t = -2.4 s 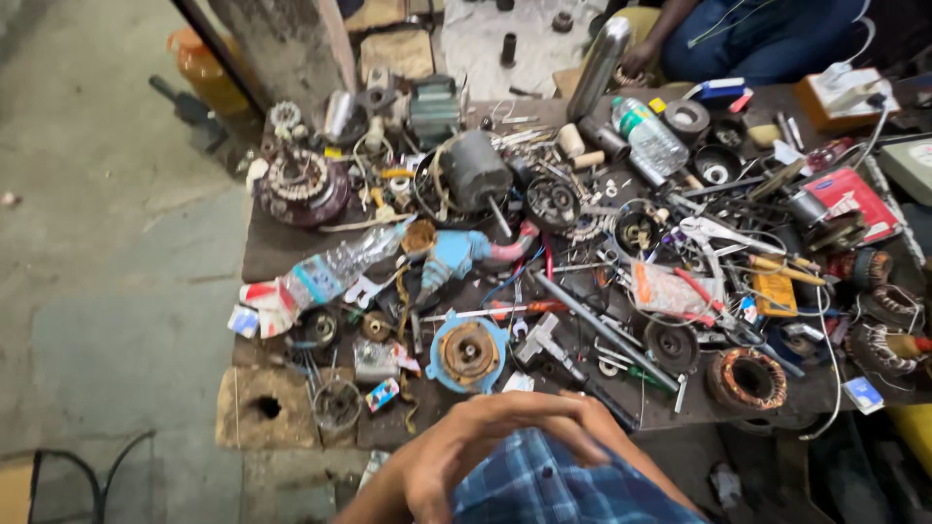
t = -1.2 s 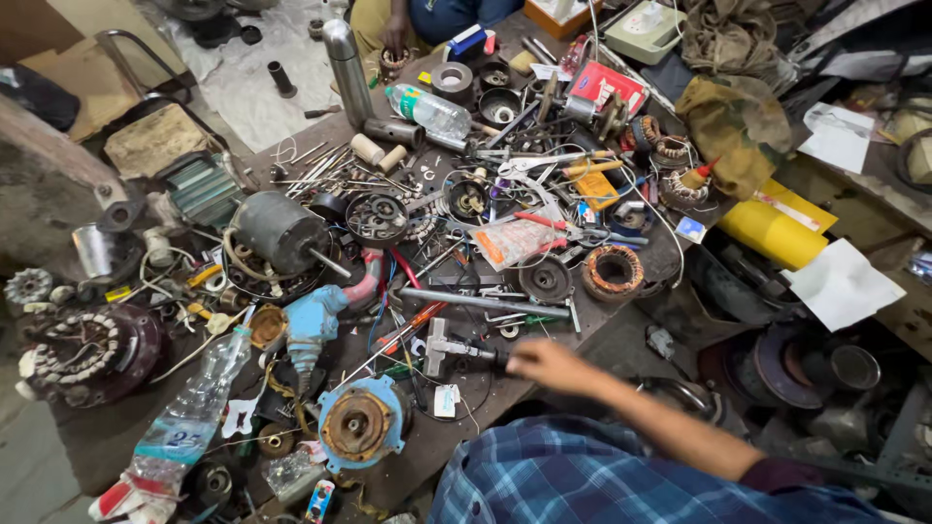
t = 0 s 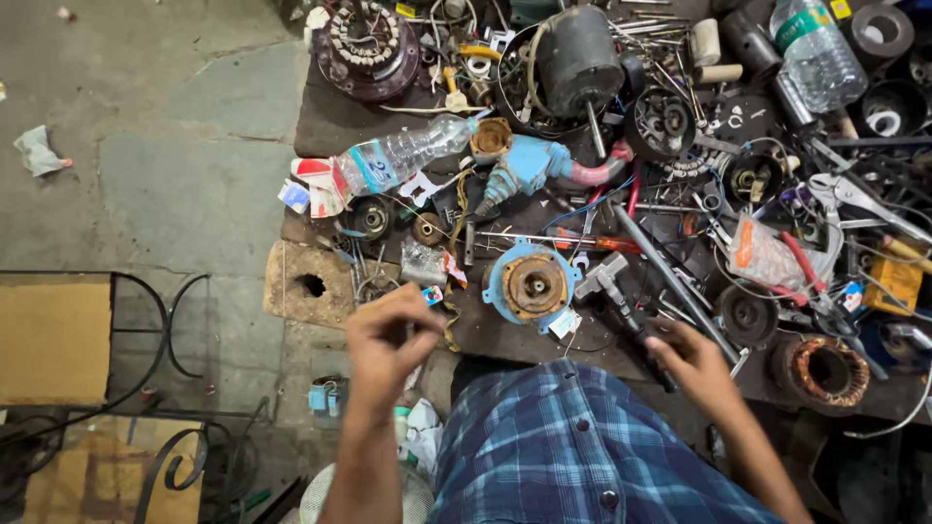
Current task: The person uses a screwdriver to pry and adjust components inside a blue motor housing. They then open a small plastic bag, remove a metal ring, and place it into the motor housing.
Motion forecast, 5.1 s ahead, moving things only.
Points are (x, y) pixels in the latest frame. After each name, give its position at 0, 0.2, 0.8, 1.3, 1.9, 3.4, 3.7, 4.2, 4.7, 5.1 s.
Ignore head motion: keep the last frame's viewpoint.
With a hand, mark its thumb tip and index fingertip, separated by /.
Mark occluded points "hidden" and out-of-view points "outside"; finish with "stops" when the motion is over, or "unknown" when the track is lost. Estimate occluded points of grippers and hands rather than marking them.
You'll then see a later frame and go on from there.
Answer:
blue motor housing with rusty center: (532, 285) (532, 285) (551, 284) (556, 288) (553, 284) (556, 296) (551, 291) (548, 285) (551, 282) (552, 291)
black-handled screwdriver with brass collar: hidden hidden hidden hidden hidden (610, 311) (596, 314) (589, 316) (634, 323) (630, 309)
left hand: (442, 336)/(439, 327) (513, 319)/(495, 287) (558, 306)/(557, 268) (550, 300)/(569, 280) (544, 294)/(555, 272) (554, 329)/(551, 251) (557, 326)/(537, 248) (571, 314)/(517, 252) (563, 311)/(514, 261) (555, 321)/(553, 239)
right hand: (651, 346)/(648, 326) (607, 349)/(609, 325) (594, 358)/(602, 343) (586, 335)/(601, 329) (571, 260)/(575, 252) (631, 327)/(601, 308) (619, 342)/(594, 312) (606, 343)/(584, 310) (678, 366)/(644, 323) (665, 338)/(633, 308)

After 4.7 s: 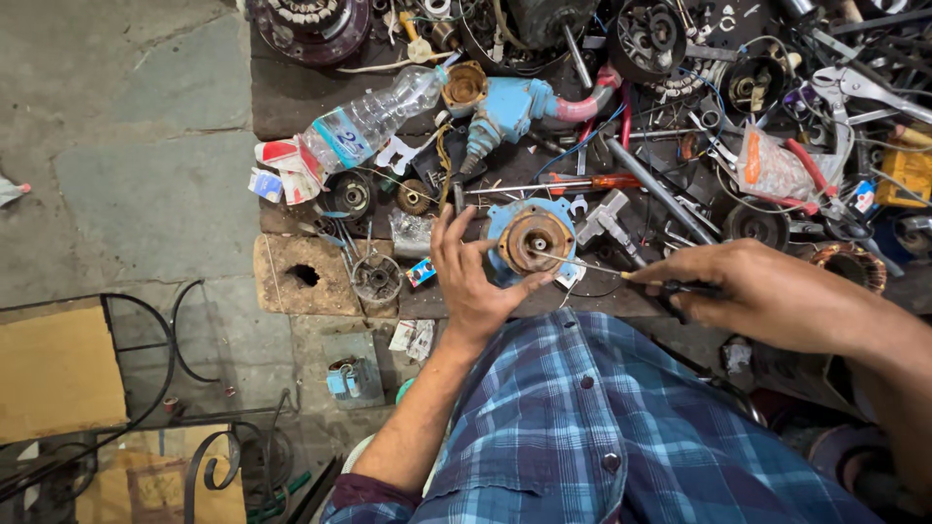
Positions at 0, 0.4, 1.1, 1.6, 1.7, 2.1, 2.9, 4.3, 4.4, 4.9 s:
blue motor housing with rusty center: (534, 242) (537, 249) (528, 264) (535, 256) (535, 254) (535, 247) (532, 258) (537, 271) stops
black-handled screwdriver with brass collar: (626, 275) (620, 261) (602, 294) (602, 303) (604, 298) (618, 273) (604, 239) (618, 286) (614, 289) (603, 297)
left hand: (550, 273)/(490, 230) (544, 285)/(529, 198) (550, 295)/(509, 219) (557, 309)/(492, 236) (553, 302)/(491, 232) (545, 287)/(524, 209) (526, 299)/(538, 224) (514, 306)/(558, 243) (513, 306)/(558, 243) (514, 310)/(551, 239)
right hand: (676, 313)/(636, 273) (660, 287)/(623, 260) (640, 332)/(603, 293) (623, 343)/(600, 302) (627, 335)/(602, 294) (654, 307)/(620, 273) (654, 247)/(615, 235) (665, 317)/(627, 289) (661, 321)/(625, 295) (645, 331)/(611, 298)

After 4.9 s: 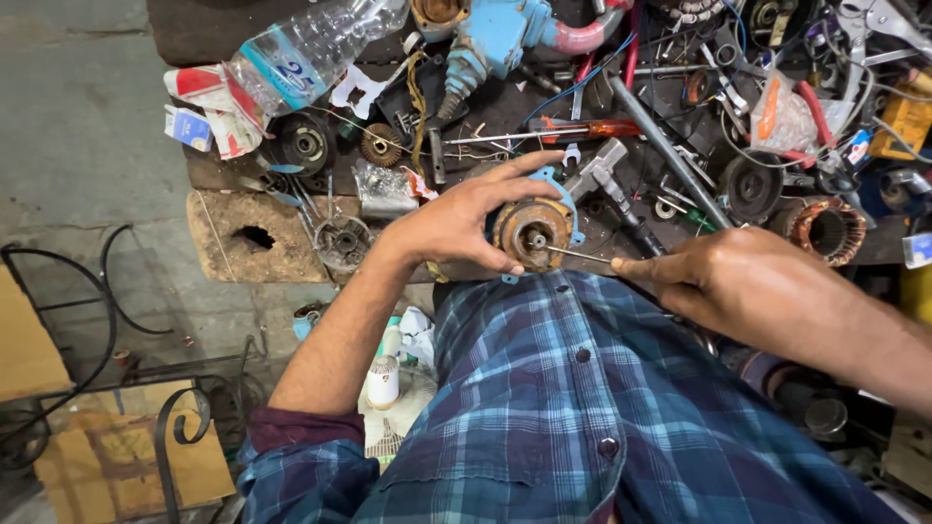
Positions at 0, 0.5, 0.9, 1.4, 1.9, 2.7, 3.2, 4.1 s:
blue motor housing with rusty center: (534, 233) (537, 212) (539, 201) (534, 194) (536, 186) (535, 186) (543, 184) (555, 188)
black-handled screwdriver with brass collar: (615, 263) (612, 260) (622, 249) (737, 228) (709, 246) (670, 262) (701, 249) (658, 291)
left hand: (514, 277)/(560, 196) (534, 263)/(549, 175) (535, 251)/(537, 160) (533, 242)/(529, 149) (538, 239)/(531, 145) (550, 235)/(517, 146) (578, 234)/(505, 160) (591, 245)/(517, 155)
right hand: (659, 303)/(622, 263) (646, 310)/(618, 264) (659, 292)/(633, 248) (745, 253)/(739, 222) (720, 272)/(711, 244) (698, 304)/(686, 271) (721, 282)/(713, 247) (683, 335)/(668, 289)

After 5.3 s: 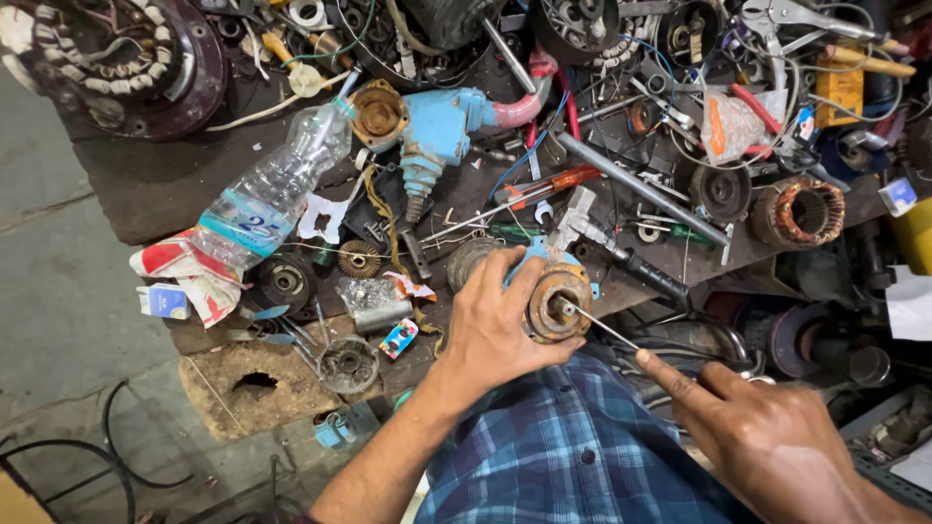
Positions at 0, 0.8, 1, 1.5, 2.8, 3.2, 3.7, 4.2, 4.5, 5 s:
blue motor housing with rusty center: (549, 297) (533, 311) (538, 311) (548, 294) (536, 310) (521, 296) (518, 305) (508, 296) (517, 293) (537, 293)
black-handled screwdriver with brass collar: (644, 352) (634, 300) (636, 315) (639, 341) (619, 301) (692, 266) (671, 294) (625, 321) (621, 330) (629, 301)
left hand: (575, 342)/(541, 259) (539, 362)/(539, 269) (549, 358)/(537, 269) (582, 322)/(527, 264) (550, 354)/(522, 271) (553, 332)/(496, 262) (551, 353)/(497, 256) (556, 319)/(474, 268) (560, 321)/(477, 286) (557, 338)/(531, 242)
right hand: (685, 425)/(644, 357) (738, 317)/(636, 300) (741, 347)/(648, 312) (675, 403)/(638, 337) (675, 332)/(615, 295) (712, 322)/(692, 246) (688, 332)/(674, 286) (679, 372)/(651, 324) (667, 371)/(626, 324) (677, 322)/(634, 296)

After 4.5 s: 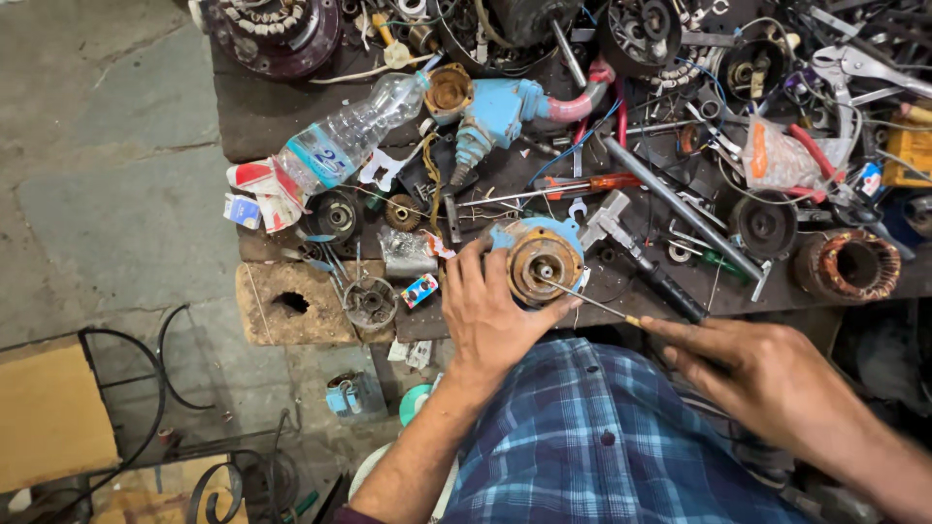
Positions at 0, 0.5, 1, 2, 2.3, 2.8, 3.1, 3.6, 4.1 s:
blue motor housing with rusty center: (540, 265) (559, 268) (553, 265) (562, 255) (561, 256) (566, 260) (562, 263) (560, 265) (557, 256)
black-handled screwdriver with brass collar: (633, 320) (647, 295) (631, 314) (642, 319) (644, 299) (659, 290) (651, 298) (633, 320) (624, 318)
left hand: (576, 301)/(505, 249) (569, 315)/(562, 218) (579, 314)/(543, 219) (593, 295)/(528, 222) (596, 296)/(529, 222) (598, 303)/(541, 226) (587, 310)/(542, 229) (584, 309)/(537, 228) (592, 306)/(518, 240)
right hand: (672, 368)/(640, 315) (691, 322)/(654, 293) (665, 344)/(637, 307) (667, 360)/(652, 320) (687, 332)/(664, 298) (711, 322)/(666, 286) (707, 336)/(662, 288) (660, 364)/(638, 307) (644, 369)/(627, 307)

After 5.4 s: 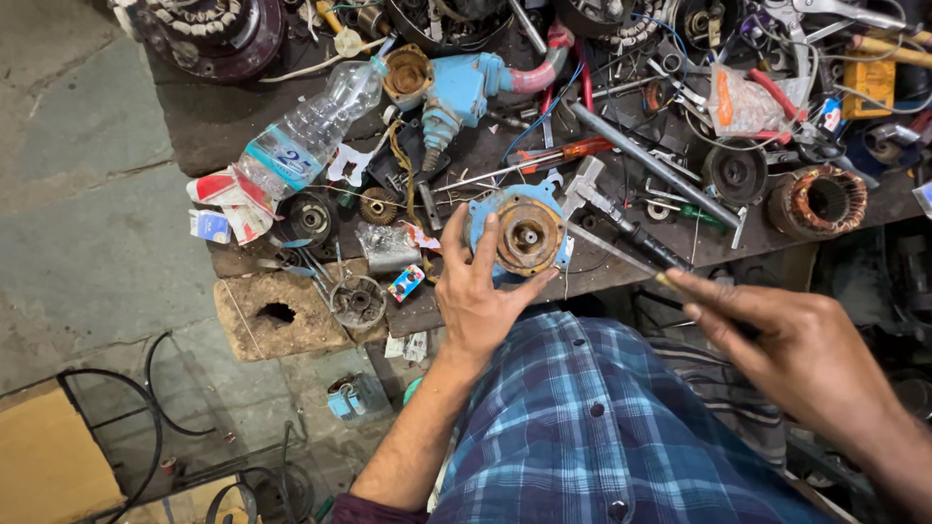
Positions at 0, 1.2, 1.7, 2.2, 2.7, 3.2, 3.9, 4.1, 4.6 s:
blue motor housing with rusty center: (523, 234) (515, 260) (508, 271) stops
black-handled screwdriver with brass collar: (663, 278) (610, 254) (601, 278) (621, 261) (617, 263) (608, 261) (600, 282) (597, 297) (609, 279)
left hand: (549, 272)/(491, 211) (505, 313)/(515, 228) (506, 318)/(516, 236) (512, 312)/(531, 232) (512, 313)/(531, 233) (507, 314)/(532, 235) stops
right hand: (685, 318)/(669, 266) (663, 270)/(619, 248) (651, 309)/(604, 266) (682, 287)/(636, 248) (667, 283)/(624, 249) (693, 268)/(604, 243) (653, 320)/(602, 273) (630, 333)/(593, 282) (663, 311)/(614, 265)

